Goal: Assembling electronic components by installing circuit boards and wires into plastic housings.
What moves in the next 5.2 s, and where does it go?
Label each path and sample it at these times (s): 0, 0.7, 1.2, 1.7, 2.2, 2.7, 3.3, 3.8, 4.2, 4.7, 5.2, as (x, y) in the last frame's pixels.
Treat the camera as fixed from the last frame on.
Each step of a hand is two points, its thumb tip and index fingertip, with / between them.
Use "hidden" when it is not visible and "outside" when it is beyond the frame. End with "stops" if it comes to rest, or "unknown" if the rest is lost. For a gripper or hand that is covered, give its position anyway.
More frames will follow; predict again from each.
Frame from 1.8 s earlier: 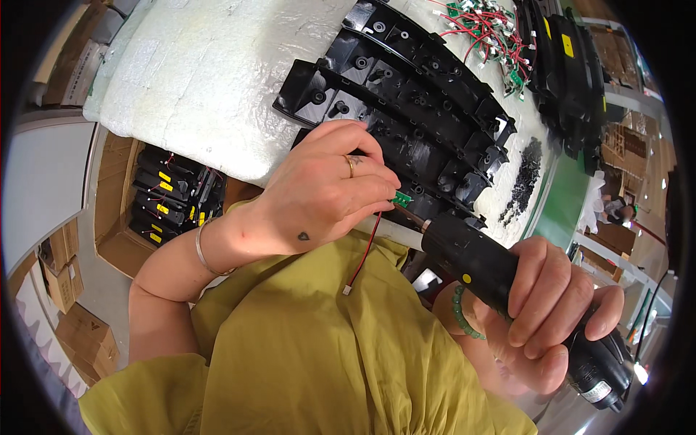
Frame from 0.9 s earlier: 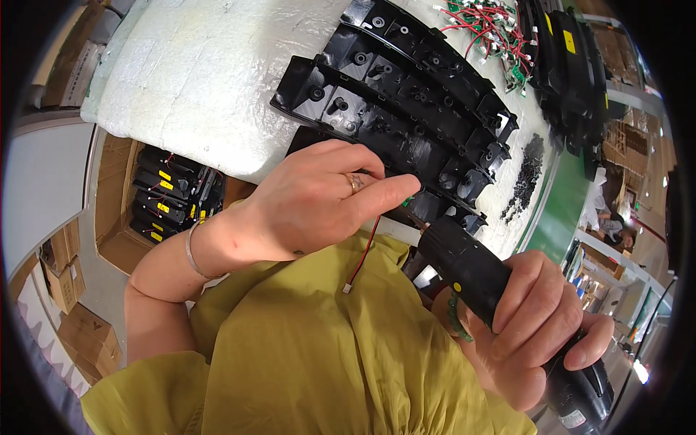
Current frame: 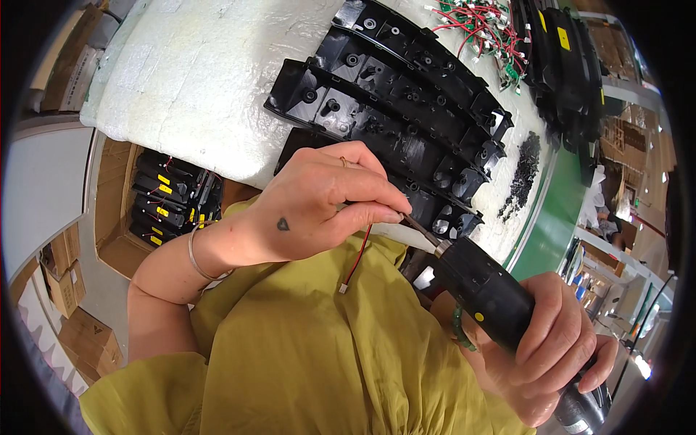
black electric screwdriver: (520, 324) (516, 313) (487, 299) (464, 295) (533, 305) (551, 315) (570, 299) (577, 291) (575, 289) (574, 292) (580, 295)
left hand: (382, 217)/(399, 206) (385, 213)/(418, 177) (366, 177)/(379, 170) (374, 178)/(383, 168) (379, 178)/(392, 168) (439, 187)/(449, 192) (482, 230)/(492, 160) (442, 4)/outside (445, 19)/(429, 8) outside outside
right hand: (564, 418)/(550, 367) (575, 404)/(556, 355) (481, 372)/(542, 347) (417, 397)/(489, 350) (548, 404)/(575, 357) (587, 404)/(616, 387) (589, 375)/(609, 354) (591, 332)/(610, 319) (588, 325)/(605, 312) (587, 327)/(604, 314) (586, 315)/(599, 307)

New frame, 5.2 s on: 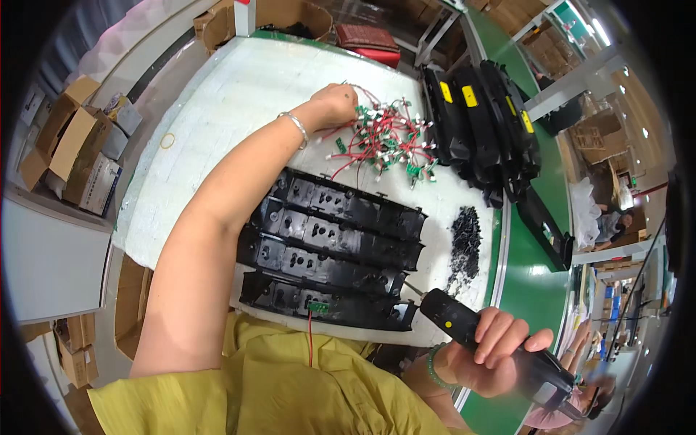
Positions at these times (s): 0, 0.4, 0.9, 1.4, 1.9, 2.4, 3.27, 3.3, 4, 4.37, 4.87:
black electric screwdriver: (495, 344) (495, 344) (496, 346) (480, 346) (415, 338) (372, 322) (325, 312) (326, 310) (512, 232) (508, 276) (483, 316)
green circuit board with red wire: hidden hidden (346, 95) (321, 164) (309, 265) (308, 264) (312, 262) (312, 261) hidden hidden hidden
left hand: (351, 115)/(351, 111) (364, 105)/(362, 104) (352, 80)/(350, 86) (309, 175)/(315, 159) (295, 270)/(300, 265) (286, 277)/(296, 267) (298, 281)/(309, 272) (296, 279)/(306, 272) (302, 265)/(306, 256) (352, 263)/(365, 248) (364, 268)/(369, 259)
right hand: (506, 360)/(532, 345) (505, 356)/(529, 338) (502, 356)/(528, 338) (497, 372)/(528, 349) (416, 377)/(459, 341) (364, 364)/(410, 330) (290, 344)/(335, 323) (288, 345)/(332, 322) (511, 211)/(522, 207) (546, 279)/(561, 254) (533, 349)/(564, 312)

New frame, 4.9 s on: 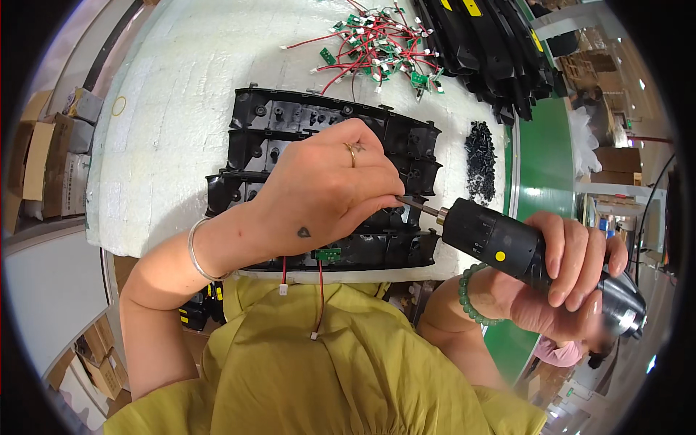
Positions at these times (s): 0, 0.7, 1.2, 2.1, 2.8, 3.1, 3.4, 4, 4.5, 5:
black electric screwdriver: (538, 259) (523, 288) (504, 301) (358, 254) (448, 241) (562, 230) (558, 230) (558, 236) (566, 269) (555, 283)
right hand: (594, 304)/(621, 263) (572, 358)/(603, 326) (549, 385)/(592, 346) (359, 299)/(409, 251) (490, 299)/(534, 246) (581, 220)/(597, 200) (568, 211)/(577, 204) (575, 232)/(587, 215) (592, 291)/(610, 272) (573, 320)/(597, 303)

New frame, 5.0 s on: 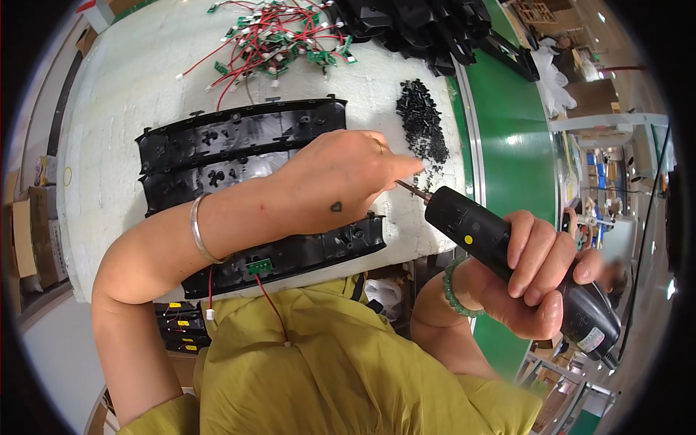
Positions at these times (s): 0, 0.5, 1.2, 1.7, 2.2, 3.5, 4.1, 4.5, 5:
black electric screwdriver: (520, 259) (334, 306) (177, 315) (174, 312) (289, 312) (470, 244) (457, 227) (391, 251) (277, 231)
green circuit board with red wire: (212, 10) hidden hidden hidden hidden (222, 10) (160, 12) (181, 164) (228, 179)
left hand: (384, 180)/(398, 177) (188, 186)/(186, 182) (211, 235)/(208, 232) (201, 232)/(207, 223) (215, 233)/(215, 211) (222, 19)/(231, 9) (181, 12)/outside (188, 174)/(184, 160) (235, 182)/(227, 176)
right hand: (552, 307)/(585, 278) (370, 393)/(431, 357) (182, 368)/(189, 339) (182, 359)/(187, 337) outside/(415, 416) (488, 261)/(529, 218) (496, 251)/(532, 202) (442, 300)/(497, 227) (308, 261)/(321, 175)

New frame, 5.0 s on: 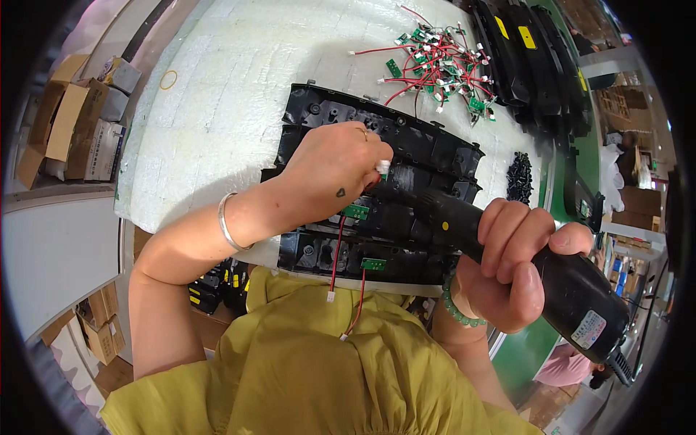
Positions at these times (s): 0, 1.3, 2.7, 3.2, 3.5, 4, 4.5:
black electric screwdriver: (511, 252) (535, 231) (586, 300) (581, 318) (579, 325) (572, 335) (569, 332)
green circuit board with red wire: (383, 174) (375, 172) (365, 165) stops
left hand: (375, 177)/(374, 168) (364, 172)/(369, 165) (504, 230)/(511, 217) (511, 245)/(516, 230) (506, 246)/(513, 235) (496, 250)/(507, 245) (470, 225)/(474, 216)
right hand: (525, 277)/(565, 236) (509, 228)/(547, 188) (604, 315)/(619, 301) (604, 357)/(620, 339) (602, 366)/(614, 351) (590, 381)/(606, 366) (591, 385)/(609, 365)

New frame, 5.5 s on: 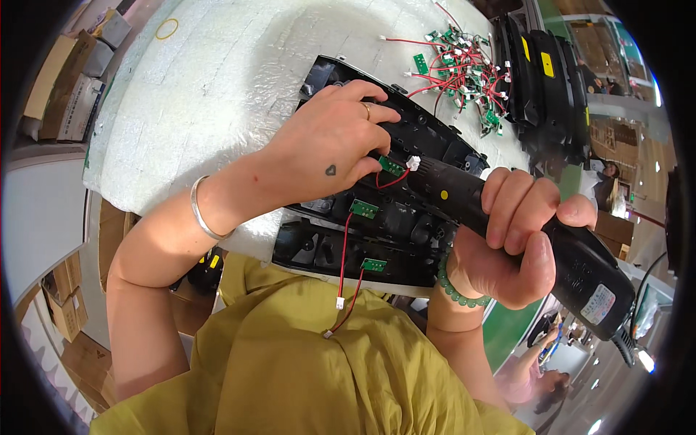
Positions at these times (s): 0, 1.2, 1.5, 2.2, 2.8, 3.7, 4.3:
black electric screwdriver: (520, 226) (515, 245) (511, 260) (503, 211) (500, 196) (538, 306) (546, 335)
left hand: (370, 162)/(376, 148) (392, 176)/(389, 164) (394, 180)/(396, 172) (376, 164)/(381, 152) (371, 158)/(378, 146) (398, 145)/(430, 133) (432, 262)/(441, 255)
right hand: (545, 251)/(580, 208) (565, 308)/(603, 270) (551, 331)/(596, 296) (539, 247)/(566, 216) (527, 228)/(547, 176) (563, 328)/(586, 304) (578, 382)/(597, 362)

